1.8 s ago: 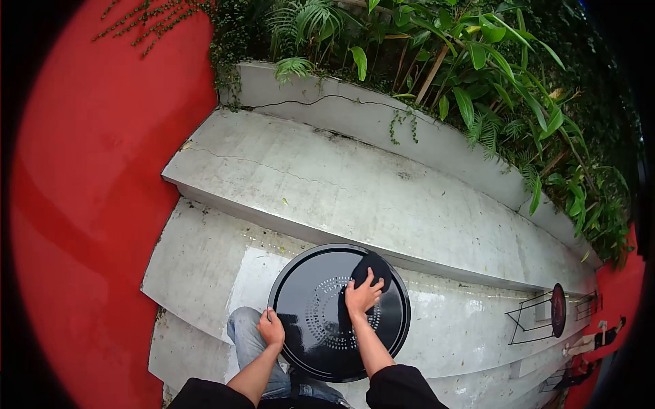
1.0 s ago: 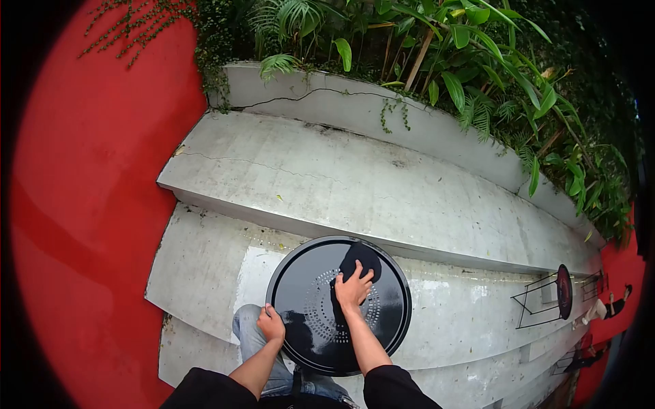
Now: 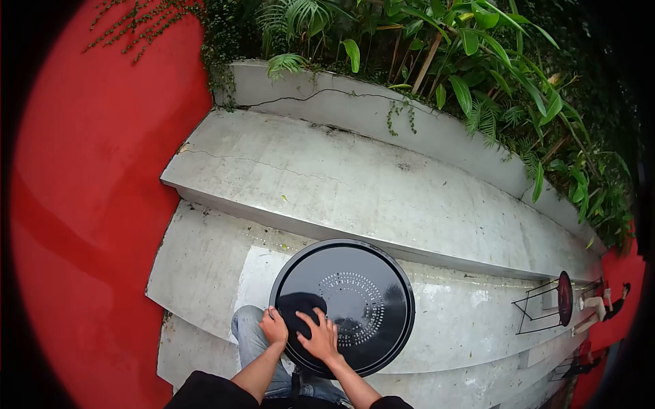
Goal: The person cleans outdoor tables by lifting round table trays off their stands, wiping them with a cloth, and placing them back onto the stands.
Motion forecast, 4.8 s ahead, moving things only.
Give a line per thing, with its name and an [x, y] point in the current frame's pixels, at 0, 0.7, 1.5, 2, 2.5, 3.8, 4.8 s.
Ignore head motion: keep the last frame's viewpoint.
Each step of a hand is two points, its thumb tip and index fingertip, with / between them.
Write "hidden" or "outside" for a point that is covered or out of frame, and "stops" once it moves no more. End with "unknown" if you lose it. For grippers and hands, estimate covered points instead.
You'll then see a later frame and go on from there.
black cloth: [301, 311] [314, 294] [280, 289] [411, 288] [348, 242] [378, 294] [330, 283]
right hand: [300, 333]/[300, 313] [310, 317]/[313, 297] [294, 306]/[280, 289] [401, 295]/[421, 288] [332, 260]/[346, 242] [366, 313]/[378, 297] [322, 309]/[326, 286]

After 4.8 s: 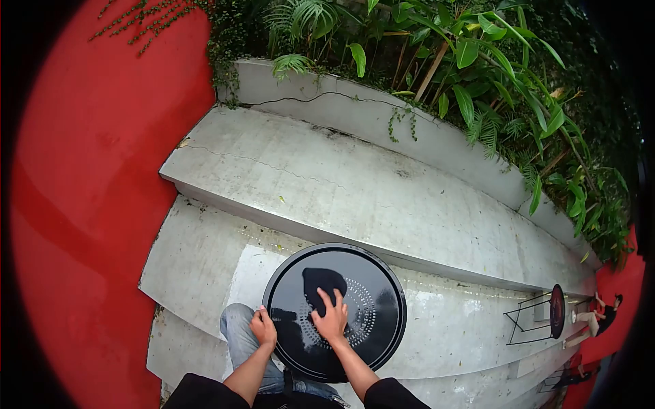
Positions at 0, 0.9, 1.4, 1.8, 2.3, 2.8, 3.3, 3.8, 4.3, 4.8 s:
black cloth: [323, 286] [289, 309] [372, 273] [312, 348] [360, 248] [319, 247] [367, 256] [379, 278] [357, 279] [377, 280]
right hand: [314, 312]/[319, 290] [295, 333]/[289, 312] [361, 286]/[373, 274] [320, 369]/[311, 352] [349, 260]/[362, 244] [329, 267]/[324, 245] [345, 267]/[365, 253] [363, 293]/[383, 279] [346, 302]/[360, 285] [354, 290]/[374, 277]

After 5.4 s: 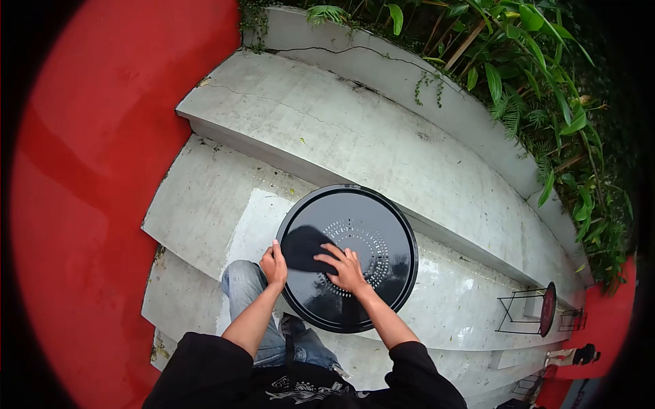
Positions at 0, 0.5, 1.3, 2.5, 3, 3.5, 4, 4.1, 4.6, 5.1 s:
black cloth: [306, 248] [347, 248] [377, 223] [371, 210] [350, 290] [362, 212] [311, 205] [333, 195] [410, 272] [375, 351]
right hand: [331, 273]/[320, 254] [348, 284]/[352, 258] [363, 223]/[375, 210] [356, 213]/[369, 196] [342, 303]/[340, 283] [349, 213]/[357, 195] [302, 218]/[296, 203] [322, 198]/[320, 182] [399, 280]/[413, 262] [387, 349]/[393, 335]

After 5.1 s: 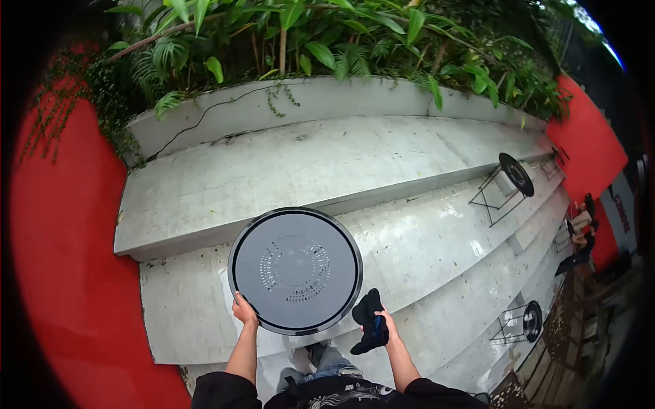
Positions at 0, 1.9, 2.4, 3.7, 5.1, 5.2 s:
black cloth: [369, 321] [543, 301] [551, 270] [534, 191] [515, 171] [519, 178]
left hand: [236, 290]/[240, 296] [464, 281]/[460, 284] [501, 253]/[499, 255] [528, 194]/[522, 201] [522, 188]/[518, 191] [523, 189]/[518, 191]
right hand: [375, 312]/[376, 299] [549, 301]/[546, 293] [556, 271]/[554, 264] [536, 188]/[539, 189] [514, 171]/[512, 169] [520, 181]/[518, 179]

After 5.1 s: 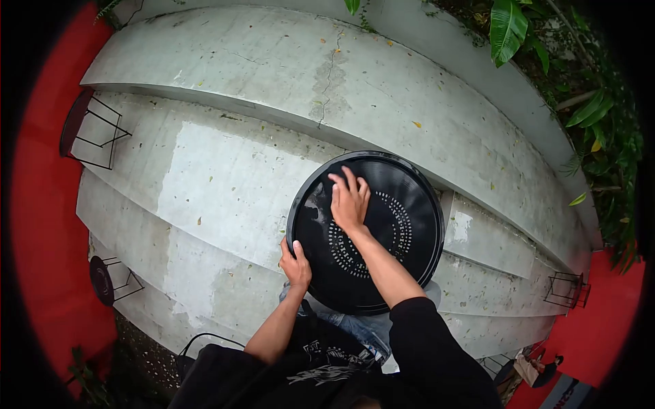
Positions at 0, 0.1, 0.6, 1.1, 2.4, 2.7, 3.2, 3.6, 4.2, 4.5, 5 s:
black cloth: [346, 191] [322, 215] [404, 249] [362, 264] [435, 233] [427, 196] [326, 263] [424, 218] [403, 269] [423, 188] [300, 201]
left hand: [294, 241]/[290, 235] [291, 242]/[290, 235] [298, 240]/[292, 241] [299, 240]/[290, 244] [299, 239]/[290, 244] [300, 238]/[290, 242] [301, 242]/[292, 240] stops
right hand: [338, 189]/[335, 179] [316, 222]/[309, 211] [392, 251]/[398, 234] [350, 273]/[353, 251] [428, 232]/[442, 218] [417, 199]/[429, 187] [319, 279]/[313, 261] [408, 223]/[420, 209] [390, 278]/[394, 260] [415, 197]/[422, 179] [293, 219]/[283, 207]

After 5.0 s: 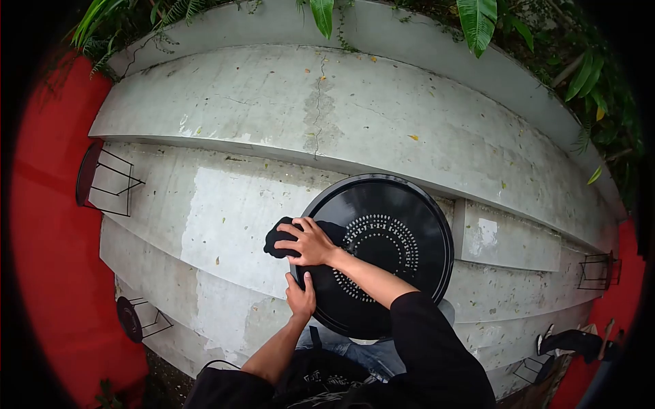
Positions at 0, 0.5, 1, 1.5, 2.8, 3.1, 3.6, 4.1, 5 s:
black cloth: [295, 237] [449, 228] [442, 224] [333, 278] [358, 240] [414, 265] [367, 308] [373, 254] [408, 201]
right hand: [290, 255]/[278, 245] [435, 229]/[451, 218] [427, 230]/[440, 214] [329, 289]/[321, 270] [351, 256]/[353, 237] [400, 266]/[408, 249] [369, 314]/[358, 300] [362, 272]/[366, 253] [404, 220]/[390, 204]

